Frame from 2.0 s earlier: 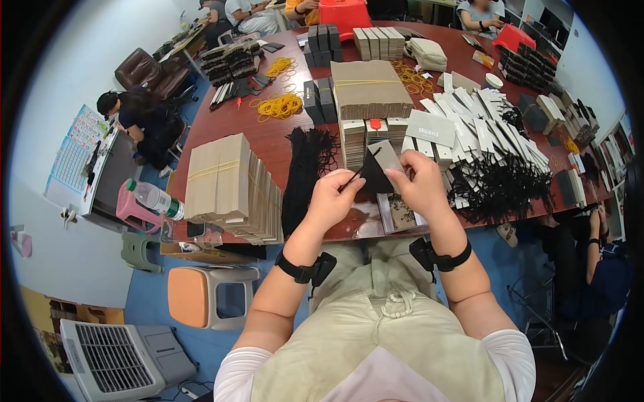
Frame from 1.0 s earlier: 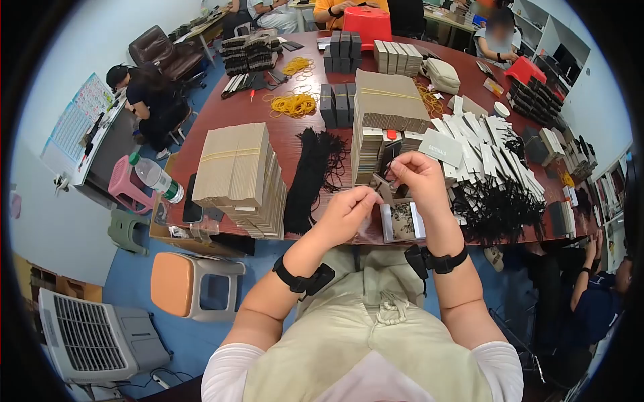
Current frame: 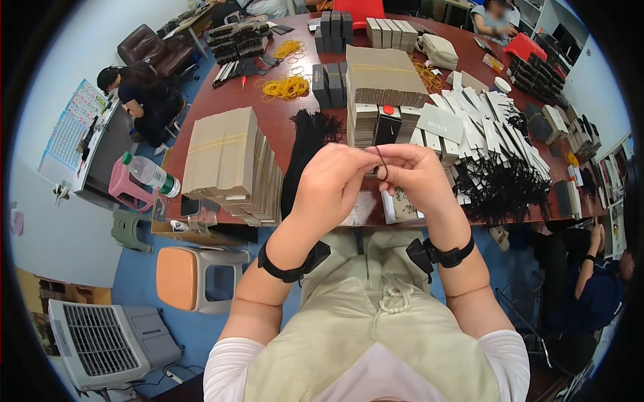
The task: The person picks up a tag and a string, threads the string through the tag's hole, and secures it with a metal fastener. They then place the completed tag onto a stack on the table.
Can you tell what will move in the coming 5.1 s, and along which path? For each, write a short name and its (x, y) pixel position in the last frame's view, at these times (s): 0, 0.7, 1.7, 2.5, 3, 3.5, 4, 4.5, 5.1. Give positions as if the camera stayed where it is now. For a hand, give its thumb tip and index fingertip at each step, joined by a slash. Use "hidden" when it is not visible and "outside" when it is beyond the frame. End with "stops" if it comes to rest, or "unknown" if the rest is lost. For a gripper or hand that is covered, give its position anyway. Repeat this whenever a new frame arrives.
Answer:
grey paper tag: (379, 183) (375, 206) (367, 203) (519, 146) hidden hidden hidden hidden hidden
black string: (383, 165) (392, 183) (385, 200) (518, 171) hidden hidden hidden hidden hidden
black string: hidden hidden hidden hidden hidden (330, 177) (324, 207) (337, 197) (340, 221)
left hand: (364, 167)/(373, 157) (377, 204)/(375, 180) (374, 209)/(376, 189) (349, 182)/(348, 175) (343, 181)/(339, 173) (325, 174)/(321, 174) (323, 206)/(319, 204) (335, 198)/(336, 198) (326, 174)/(334, 177)
right hand: (382, 166)/(373, 153) (400, 167)/(399, 163) (400, 195)/(408, 211) (525, 152)/(521, 163) (511, 159)/(512, 159) (392, 192)/(394, 189) (370, 207)/(373, 203) (344, 200)/(342, 195) (365, 273)/(357, 267)

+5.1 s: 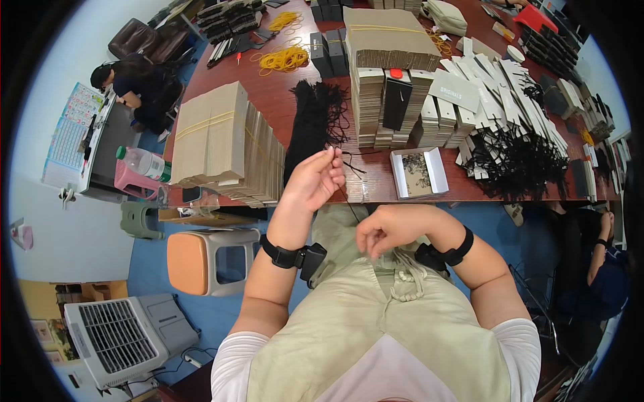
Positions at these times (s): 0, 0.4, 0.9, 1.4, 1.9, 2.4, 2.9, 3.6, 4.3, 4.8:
black string: (347, 199) (380, 174) (381, 166) (382, 174) (387, 163) (379, 185) (380, 170) (382, 166) (377, 163) (387, 171)
small metal fastener: hidden hidden hidden hidden hidden hidden (395, 159) (390, 160) (379, 154) (388, 170)
left hand: (330, 148)/(339, 151) (367, 165)/(376, 169) (367, 167)/(375, 170) (366, 172)/(372, 170) (386, 167)/(385, 170) (381, 170)/(382, 171) (381, 170)/(380, 168) (376, 168)/(377, 166) (375, 161)/(376, 161) (385, 173)/(386, 176)
right hand: (375, 256)/(367, 250) (389, 162)/(387, 150) (389, 169)/(389, 151) (391, 161)/(392, 139) (402, 156)/(402, 142) (420, 166)/(417, 162) (409, 158)/(402, 157) (399, 152)/(392, 158) (388, 161)/(382, 153) (393, 169)/(393, 167)

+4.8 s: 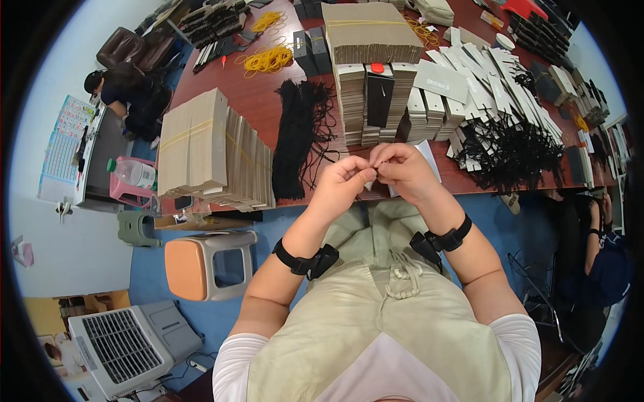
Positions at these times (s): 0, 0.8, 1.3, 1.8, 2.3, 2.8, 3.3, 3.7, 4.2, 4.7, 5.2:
black string: (373, 169) (373, 162) (373, 159) (375, 160) (383, 157) (379, 158) (365, 169) (362, 165) (357, 159) (360, 169) (361, 164)
small metal fastener: (374, 168) (367, 168) (367, 162) (369, 167) (376, 164) (368, 160) (360, 155) (362, 161) (356, 157) (359, 169) (361, 163)
left hand: (372, 171)/(373, 174) (361, 164)/(358, 159) (361, 165)/(360, 160) (361, 174)/(361, 169) (368, 168)/(366, 163) (360, 154)/(366, 156) (353, 152)/(359, 156) (354, 156)/(358, 159) (349, 153)/(352, 154) (354, 163)/(352, 166) (354, 161)/(354, 160)
right hand: (379, 166)/(379, 165) (371, 171)/(373, 169) (374, 161)/(378, 161) (377, 165)/(384, 163) (383, 165)/(388, 163) (379, 164)/(383, 162) (383, 157)/(386, 147) (370, 168)/(362, 159) (369, 160)/(363, 149) (374, 173)/(369, 165) (369, 166)/(369, 165)

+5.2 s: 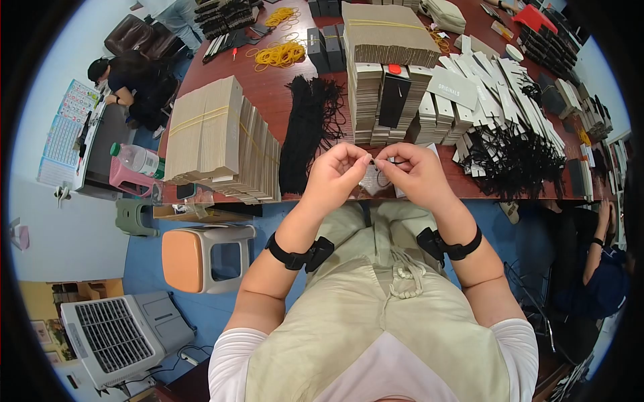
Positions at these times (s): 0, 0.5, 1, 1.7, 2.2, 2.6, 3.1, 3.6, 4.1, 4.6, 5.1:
black string: (372, 162) (373, 161) (373, 166) (379, 164) (373, 158) (400, 121) (390, 103) (384, 110) (377, 129) (390, 125) (376, 136)
grey paper tag: (452, 86) (452, 86) (452, 86) (450, 83) (459, 72) (403, 117) (396, 102) (402, 116) (390, 132) (393, 141) (396, 142)
left hand: (366, 158)/(366, 158) (363, 155)/(367, 164) (356, 165)/(355, 177) (377, 160)/(377, 178) (372, 155)/(378, 163) (388, 132)/(397, 135) (386, 110)/(389, 118) (378, 131)/(376, 114) (373, 136)/(376, 137) (366, 146)/(370, 147) (348, 146)/(348, 135)
right hand: (381, 165)/(380, 163) (383, 160)/(381, 160) (392, 167)/(391, 167) (451, 96)/(456, 87) (468, 90)/(473, 85) (406, 127)/(409, 120) (396, 108)/(413, 95) (402, 118)/(408, 116) (398, 143)/(404, 133) (403, 105)/(401, 114) (427, 119)/(413, 107)

